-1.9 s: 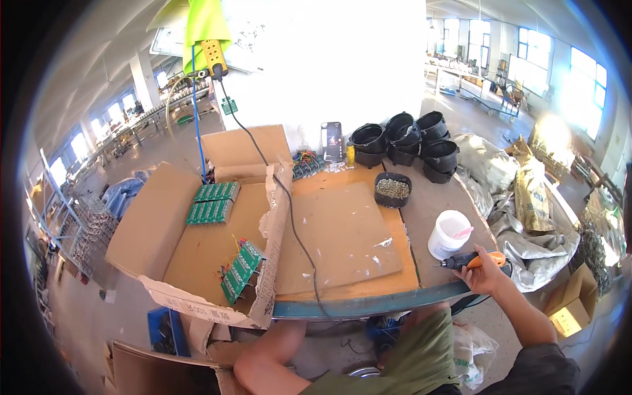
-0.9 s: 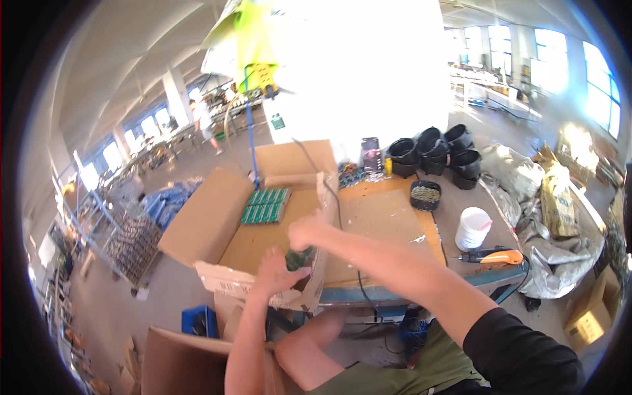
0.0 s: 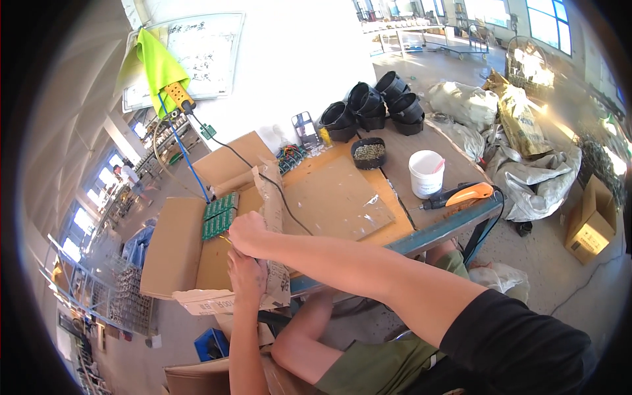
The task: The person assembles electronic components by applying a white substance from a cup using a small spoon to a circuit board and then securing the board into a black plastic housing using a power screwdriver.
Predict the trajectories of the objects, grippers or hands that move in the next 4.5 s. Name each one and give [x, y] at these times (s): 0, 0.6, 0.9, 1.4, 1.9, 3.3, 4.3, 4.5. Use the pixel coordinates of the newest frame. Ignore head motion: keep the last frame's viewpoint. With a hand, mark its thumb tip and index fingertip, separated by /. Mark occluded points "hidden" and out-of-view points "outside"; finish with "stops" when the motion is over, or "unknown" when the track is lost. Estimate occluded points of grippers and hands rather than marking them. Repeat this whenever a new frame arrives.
green circuit board with colored wires: hidden hidden hidden [286, 225] [366, 250] [396, 246] [389, 193] [405, 183]
left hand: [258, 258]/[244, 245] [257, 252]/[241, 239] [259, 250]/[239, 236] [257, 261]/[243, 248] [353, 257]/[351, 256] [374, 316]/[356, 280] [418, 201]/[390, 185] [430, 193]/[402, 175]
right hand: [243, 241]/[245, 239] [234, 233]/[235, 235] [230, 230]/[232, 231] [271, 205]/[277, 238] [369, 239]/[360, 252] [409, 262]/[375, 257] [427, 167]/[430, 164] [431, 161]/[434, 160]

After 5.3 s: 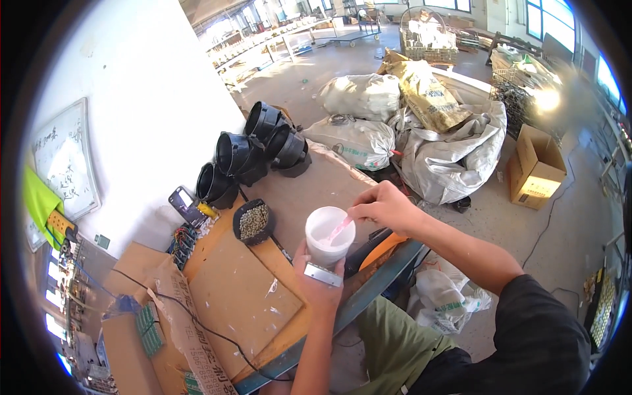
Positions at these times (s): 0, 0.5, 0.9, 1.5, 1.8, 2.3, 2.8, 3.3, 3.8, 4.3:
green circuit board with colored wires: [323, 276] [299, 281] [315, 256] [322, 279] [318, 278] [317, 280] [291, 267] [282, 327] [289, 352] [303, 360]
small pink spoon: [339, 229] [339, 221] [329, 221] [339, 227] [338, 224] [337, 220] [335, 215] [307, 272] [309, 351] [301, 334]
white plastic cup: [329, 235] [324, 238] [324, 229] [333, 243] [326, 241] [328, 244] [311, 234] stops
left hand: [344, 259]/[311, 247] [324, 281]/[290, 261] [346, 247]/[305, 240] [337, 264]/[310, 232] [340, 266]/[307, 235] [342, 270]/[305, 246] [320, 259]/[282, 249] [304, 333]/[279, 309] [309, 356]/[276, 335] [316, 365]/[287, 344]
right hand: [352, 213]/[352, 217] [368, 204]/[364, 205] [339, 218]/[337, 212] [360, 246]/[356, 237] [342, 252]/[341, 244] [344, 245]/[343, 243] [365, 207]/[363, 211] [342, 255]/[334, 252] [329, 325]/[324, 323] [320, 307]/[314, 305]

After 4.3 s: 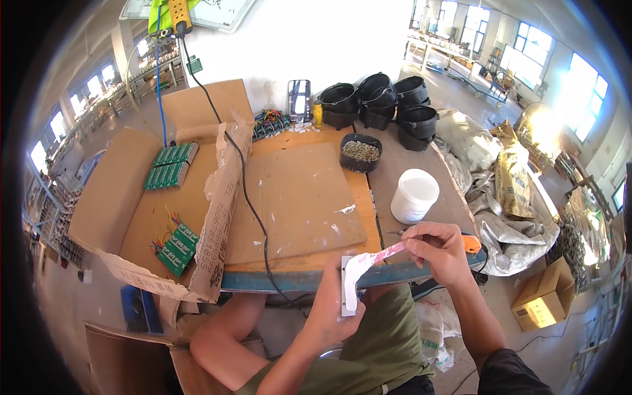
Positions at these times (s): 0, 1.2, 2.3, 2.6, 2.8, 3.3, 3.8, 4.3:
green circuit board with colored wires: [349, 285] [354, 279] [350, 303] [346, 287] [346, 226] [399, 208] [396, 208] [389, 208]
small pink spoon: [379, 256] [378, 270] [392, 257] [425, 215] [442, 176] [444, 178] [445, 181] [440, 191]
left hand: [354, 299]/[352, 258] [370, 294]/[356, 255] [353, 323]/[375, 289] [368, 309]/[371, 264] [388, 242]/[364, 211] [425, 216]/[399, 192] [418, 216]/[396, 188] [418, 230]/[397, 194]
right hand: [409, 243]/[405, 238] [410, 270]/[405, 267] [419, 243]/[413, 242] [457, 212]/[450, 210] [469, 178]/[467, 177] [429, 192]/[421, 192] [458, 180]/[454, 181] [465, 196]/[459, 195]

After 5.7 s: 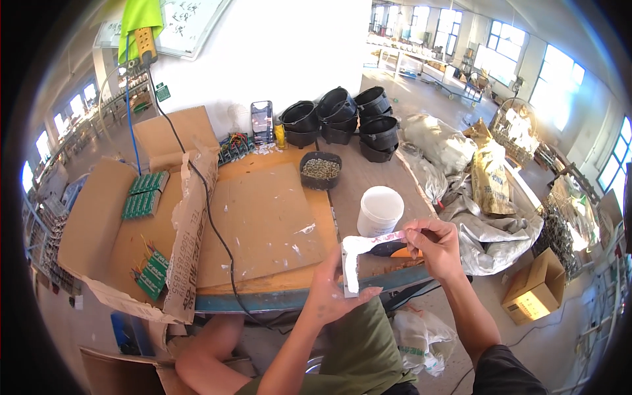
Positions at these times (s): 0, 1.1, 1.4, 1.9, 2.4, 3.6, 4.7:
green circuit board with colored wires: [351, 269] [328, 262] [323, 266] [329, 262] [339, 275] [281, 268] [291, 298]
small pink spoon: [378, 240] [373, 281] [370, 287] [376, 275] [372, 274] [395, 215] [395, 215]
left hand: [377, 289]/[360, 243] [361, 264]/[319, 238] [357, 259]/[309, 241] [359, 276]/[328, 243] [366, 295]/[351, 249] [286, 282]/[303, 256] [316, 291]/[272, 275]
right hand: [410, 233]/[404, 230] [402, 284]/[398, 280] [396, 296]/[393, 291] [409, 275]/[405, 269] [401, 265]/[397, 259] [484, 276]/[483, 271] [410, 367]/[410, 364]

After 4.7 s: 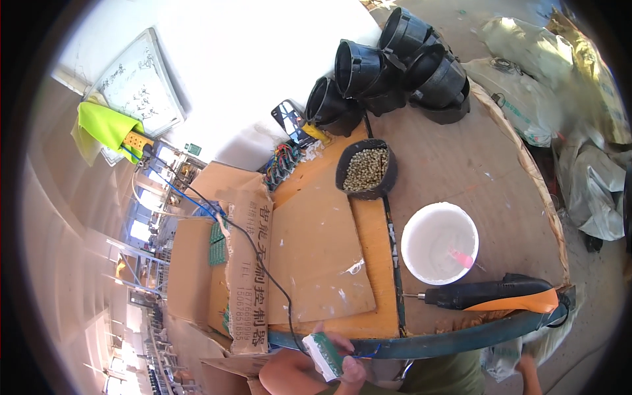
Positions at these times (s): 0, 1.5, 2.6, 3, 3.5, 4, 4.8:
green circuit board with colored wires: [324, 356] [341, 344] [334, 365] [319, 339] [258, 381] outside [399, 354]
black plastic housing: hidden hidden hidden [559, 342] [303, 342] [300, 359] [334, 348]
left hand: [346, 357]/[317, 324] [388, 329]/[341, 331] [370, 356]/[336, 343] [339, 347]/[332, 322] outside/[272, 362] outside [359, 355]/[337, 307]
right hand: [517, 360]/[519, 355] [482, 286]/[489, 278] [504, 298]/[511, 293] [569, 328]/[577, 324] [330, 356]/[324, 346] [362, 380]/[348, 388] [412, 370]/[414, 383]

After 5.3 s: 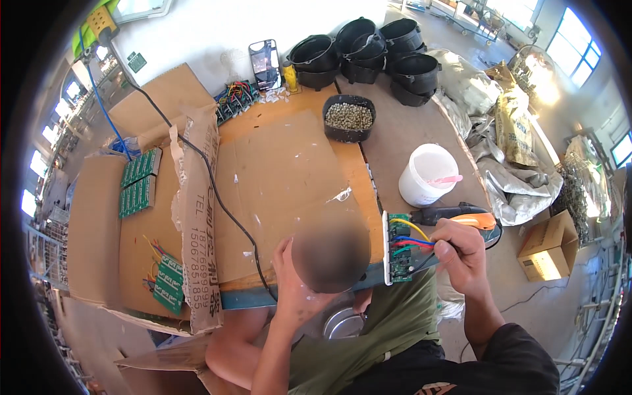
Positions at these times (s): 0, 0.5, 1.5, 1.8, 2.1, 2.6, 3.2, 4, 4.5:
green circuit board with colored wires: [397, 248] [393, 227] [368, 230] [363, 233] [368, 230] [354, 244] [348, 238] [378, 229] [373, 225]
black plastic housing: [332, 252] [341, 252] [356, 239] [364, 234] [365, 235] [350, 244] [348, 242] [368, 240] [373, 231]
left hand: [344, 282]/[316, 235] [358, 278]/[318, 240] [374, 262]/[325, 214] [375, 261]/[328, 211] [376, 262]/[337, 211] [369, 268]/[336, 221] [375, 264]/[341, 234] [385, 276]/[329, 243] [347, 118]/[348, 117]
right hand: [433, 246]/[430, 246] [435, 231]/[429, 238] [413, 244]/[419, 234] [407, 246]/[414, 242] [404, 237]/[417, 237] [385, 231]/[396, 230] [386, 246]/[392, 241] [400, 253]/[399, 220] [451, 207]/[456, 202]

